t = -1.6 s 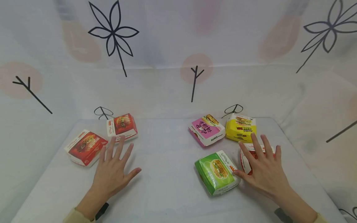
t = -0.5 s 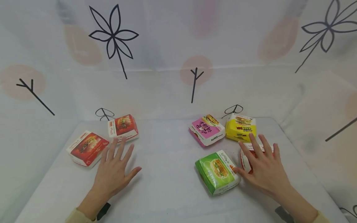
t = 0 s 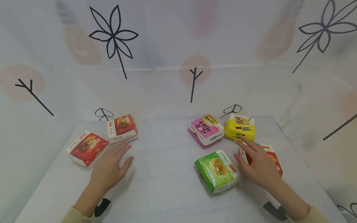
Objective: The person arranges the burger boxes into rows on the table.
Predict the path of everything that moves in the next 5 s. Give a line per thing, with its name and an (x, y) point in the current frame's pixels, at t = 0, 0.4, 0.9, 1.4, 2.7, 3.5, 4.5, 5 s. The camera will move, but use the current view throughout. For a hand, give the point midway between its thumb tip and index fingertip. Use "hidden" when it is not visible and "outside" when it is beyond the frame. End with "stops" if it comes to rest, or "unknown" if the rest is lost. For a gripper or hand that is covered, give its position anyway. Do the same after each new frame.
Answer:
red burger box: (123, 129) (123, 129) (124, 129) (125, 129) (145, 132) (148, 132) stops
left hand: (136, 153) (122, 135) (121, 123) (126, 128) (148, 132) (148, 130) (144, 128) (144, 128)
right hand: (239, 150) (223, 137) (200, 125) (190, 118) (163, 128) (161, 130) (165, 129) (165, 129)

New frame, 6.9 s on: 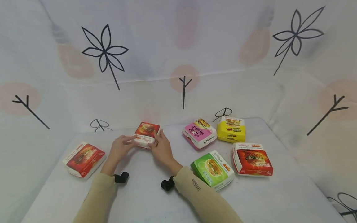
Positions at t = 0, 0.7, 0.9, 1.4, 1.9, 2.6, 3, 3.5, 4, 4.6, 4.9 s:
red burger box: (84, 160) (84, 160) (84, 160) (84, 160) (84, 160) (85, 160) (91, 161) (103, 162) (119, 162) (131, 163) (132, 165)
left hand: (141, 140) (143, 140) (143, 140) (141, 139) (118, 139) (74, 157) (82, 159) (96, 159) (114, 159) (126, 159) (128, 161)

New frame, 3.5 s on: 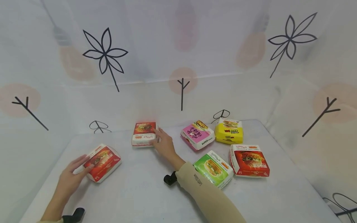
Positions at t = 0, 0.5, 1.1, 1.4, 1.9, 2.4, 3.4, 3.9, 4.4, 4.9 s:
red burger box: (102, 163) (117, 163) (130, 164) (131, 166) (135, 167) (137, 168) (135, 168) stops
left hand: (95, 160) (112, 161) (125, 161) (126, 163) (132, 164) (132, 166) (132, 166) (134, 166) (133, 167) (130, 168)
right hand: (156, 135) (159, 137) (155, 146) (156, 146) (149, 151) (147, 163) (145, 165) (144, 166) (144, 169) (148, 166)

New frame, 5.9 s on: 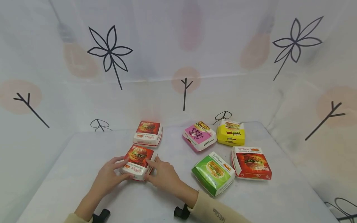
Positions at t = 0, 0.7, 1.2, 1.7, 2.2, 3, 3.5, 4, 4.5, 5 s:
red burger box: (138, 162) (142, 160) (145, 157) stops
right hand: (149, 169) (153, 166) (157, 161) (155, 162) (155, 162) (158, 158) (176, 141) (201, 124) (208, 124) (208, 126)

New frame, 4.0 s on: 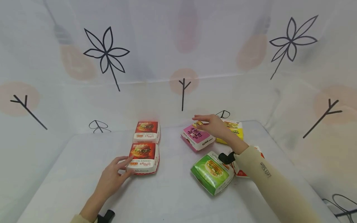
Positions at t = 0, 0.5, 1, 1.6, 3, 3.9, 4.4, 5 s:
pink burger box: (198, 136) (198, 136) (198, 136) (195, 137) (190, 136) (186, 135) (185, 136) (182, 137)
left hand: (138, 164) (137, 164) (137, 165) (138, 164) (157, 141) (177, 135) (182, 137) (181, 136)

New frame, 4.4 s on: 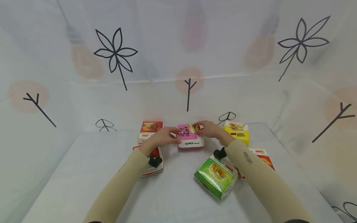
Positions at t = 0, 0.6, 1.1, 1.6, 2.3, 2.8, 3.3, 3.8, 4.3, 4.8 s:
right hand: (199, 129) (205, 131) (203, 135) (202, 136) (200, 136) (199, 134) (199, 133) (200, 131) (211, 138) (219, 157)

